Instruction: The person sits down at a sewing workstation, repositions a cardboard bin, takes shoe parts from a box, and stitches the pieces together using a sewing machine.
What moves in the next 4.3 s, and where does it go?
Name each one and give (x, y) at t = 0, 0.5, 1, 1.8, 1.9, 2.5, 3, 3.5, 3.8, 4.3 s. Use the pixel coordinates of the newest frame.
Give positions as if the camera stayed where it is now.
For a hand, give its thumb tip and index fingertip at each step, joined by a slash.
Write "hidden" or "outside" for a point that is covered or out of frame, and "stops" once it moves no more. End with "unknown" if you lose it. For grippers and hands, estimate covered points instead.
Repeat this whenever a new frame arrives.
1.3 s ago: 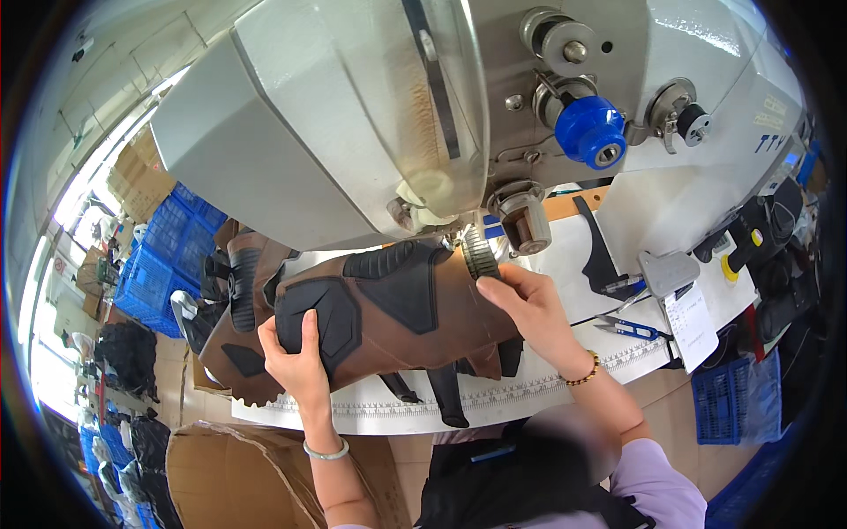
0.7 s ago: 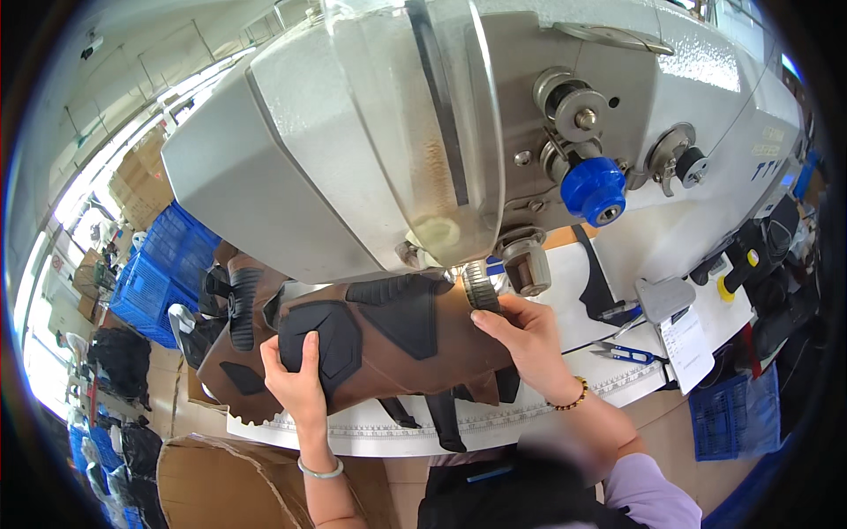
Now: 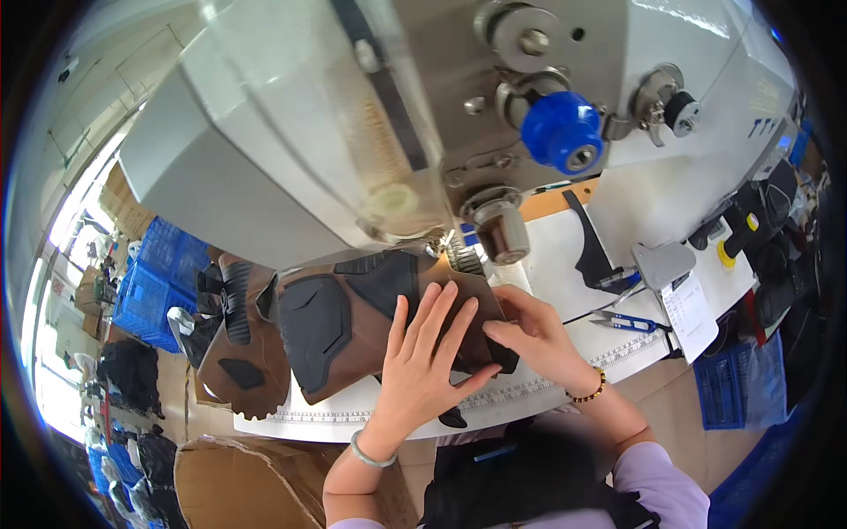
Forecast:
brown leather boot upper with black pads: (392, 321) (389, 320) (391, 318) (386, 316) (386, 317) (383, 321) (381, 316) (374, 309) (374, 295) (373, 292)
left hand: (487, 363)/(466, 303) (490, 356)/(476, 294) (473, 356)/(476, 296) (463, 350)/(457, 293) (461, 346)/(457, 293) (470, 334)/(463, 289) (464, 324)/(456, 278) (456, 321)/(454, 276) (448, 321)/(447, 277) (458, 322)/(447, 277)
right hand: (491, 333)/(480, 297) (480, 333)/(463, 303) (474, 333)/(473, 323) (483, 309)/(492, 329) (484, 308)/(495, 330) (491, 310)/(491, 329) (485, 302)/(482, 321) (475, 302)/(467, 319) (464, 308)/(457, 320) (525, 286)/(499, 261)

